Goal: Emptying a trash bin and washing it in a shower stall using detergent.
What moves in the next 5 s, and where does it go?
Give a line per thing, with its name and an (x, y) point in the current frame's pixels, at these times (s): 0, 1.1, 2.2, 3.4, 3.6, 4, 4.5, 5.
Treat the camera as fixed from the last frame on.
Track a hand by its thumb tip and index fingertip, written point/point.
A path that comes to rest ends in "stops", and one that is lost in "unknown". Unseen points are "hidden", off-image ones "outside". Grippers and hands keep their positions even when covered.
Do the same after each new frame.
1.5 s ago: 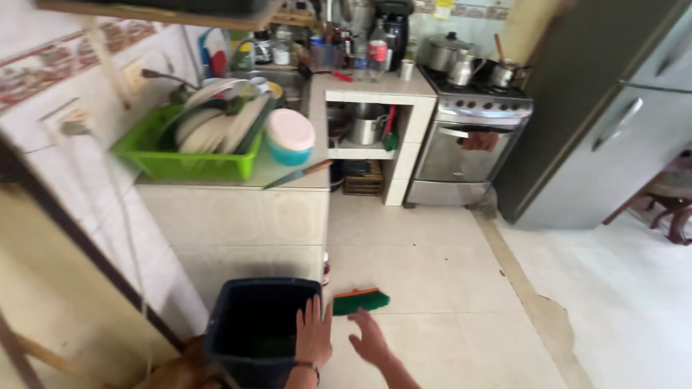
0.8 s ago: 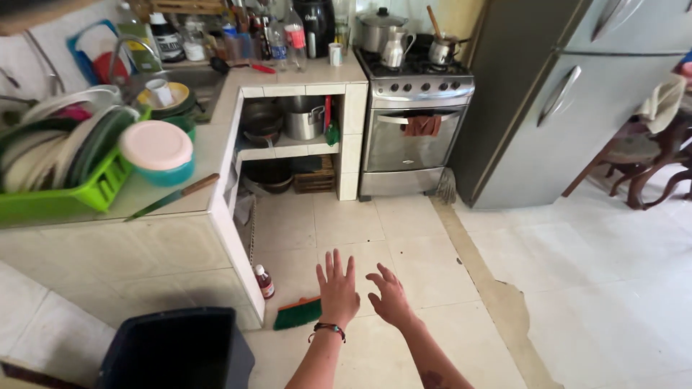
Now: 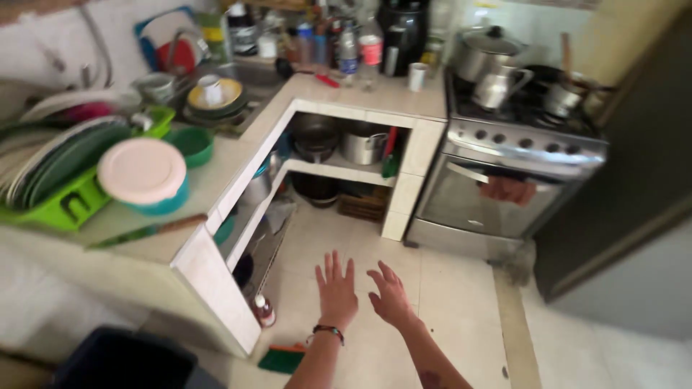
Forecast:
light blue detergent bag: hidden hidden hidden (283, 264) (305, 268) (337, 302) stops
left hand: (346, 292)/(349, 260) (283, 296)/(272, 268) (272, 289)/(263, 277) (281, 299)/(269, 284) (296, 292)/(284, 274) (314, 323)/(302, 308) (333, 327)/(332, 313) (324, 330)/(324, 317)
right hand: (371, 295)/(368, 271) (301, 292)/(285, 275) (272, 278)/(268, 273) (286, 265)/(284, 259) (304, 257)/(303, 254) (341, 304)/(342, 302) (361, 324)/(364, 319) (348, 304)/(345, 304)

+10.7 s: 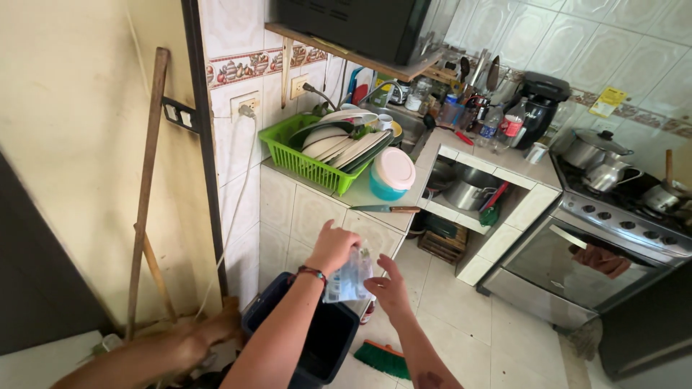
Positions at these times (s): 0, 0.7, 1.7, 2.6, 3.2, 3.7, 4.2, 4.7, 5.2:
dark blue trash bin: (319, 338) (319, 338) (319, 338) (319, 338) (319, 338) (319, 338) (319, 338) (308, 330) (338, 344)
light blue detergent bag: (349, 278) (347, 287) (423, 238) (425, 179) stops
left hand: (353, 247)/(356, 248) (351, 258)/(355, 254) (427, 220)/(427, 217) (427, 177)/(428, 173) (434, 200)/(438, 194) (371, 263)/(376, 258) (309, 329)/(311, 322) (304, 366)/(304, 363) (324, 373)/(324, 371)
right hand: (367, 283)/(379, 256) (361, 268)/(362, 269) (434, 229)/(432, 229) (420, 199)/(423, 187) (429, 216)/(436, 208) (384, 283)/(387, 272) (327, 358)/(330, 344) (338, 376)/(341, 379) (370, 383)/(369, 383)

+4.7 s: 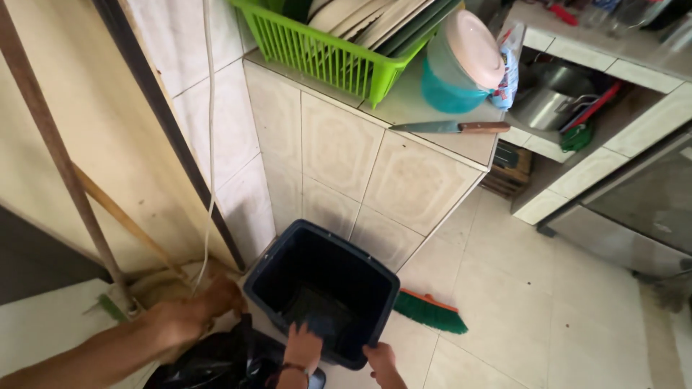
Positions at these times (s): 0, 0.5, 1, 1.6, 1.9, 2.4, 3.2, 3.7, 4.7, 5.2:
dark blue trash bin: (322, 294) (364, 319) outside outside hidden hidden hidden hidden hidden hidden
left hand: (316, 344)/(317, 339) (342, 361)/(343, 354) outside outside outside unknown
right hand: (364, 350)/(367, 351) (406, 363)/(404, 363) outside outside unknown

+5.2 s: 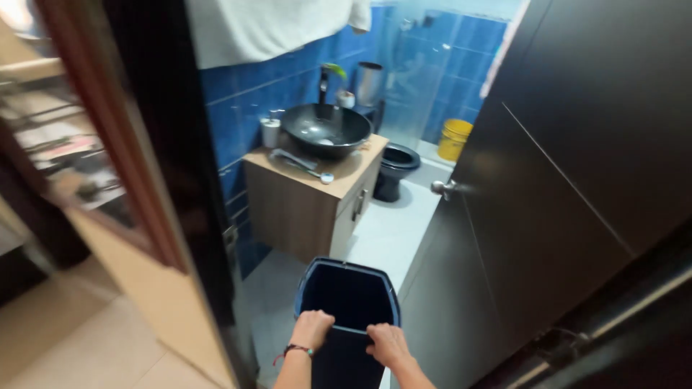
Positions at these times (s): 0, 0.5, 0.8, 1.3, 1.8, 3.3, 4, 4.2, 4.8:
dark blue trash bin: (346, 319) (376, 253) (391, 222) (406, 185) (429, 142) (463, 96) (462, 91) (458, 91) (443, 110)
left hand: (322, 324)/(325, 326) (358, 263)/(361, 262) (372, 257)/(371, 258) (393, 186)/(394, 188) (418, 146)/(419, 144) (454, 98)/(455, 97) (456, 92)/(456, 93) (452, 96)/(452, 97) (439, 119)/(439, 120)
right hand: (368, 346)/(371, 333) (396, 275)/(395, 270) (411, 235)/(412, 222) (423, 202)/(425, 195) (445, 155)/(448, 149) (473, 103)/(475, 100) (473, 95)/(474, 93) (468, 97)/(469, 95) (455, 116)/(455, 115)

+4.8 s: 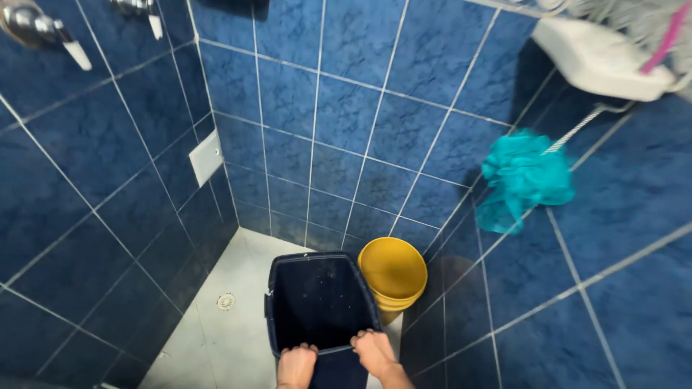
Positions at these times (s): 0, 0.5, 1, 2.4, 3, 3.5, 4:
dark blue trash bin: (322, 313) (293, 300) (272, 293) (261, 254) stops
left hand: (309, 353)/(310, 353) (288, 343)/(290, 342) (282, 342)/(277, 332) (205, 184)/(188, 152) (152, 174)/(122, 136) (182, 127)/(167, 99) (148, 127)/(129, 98)
right hand: (357, 350)/(357, 346) (336, 324)/(329, 323) (323, 327)/(313, 309) (250, 201)/(237, 174) (193, 188)/(172, 155) (239, 185)/(227, 155) (235, 185)/(224, 160)

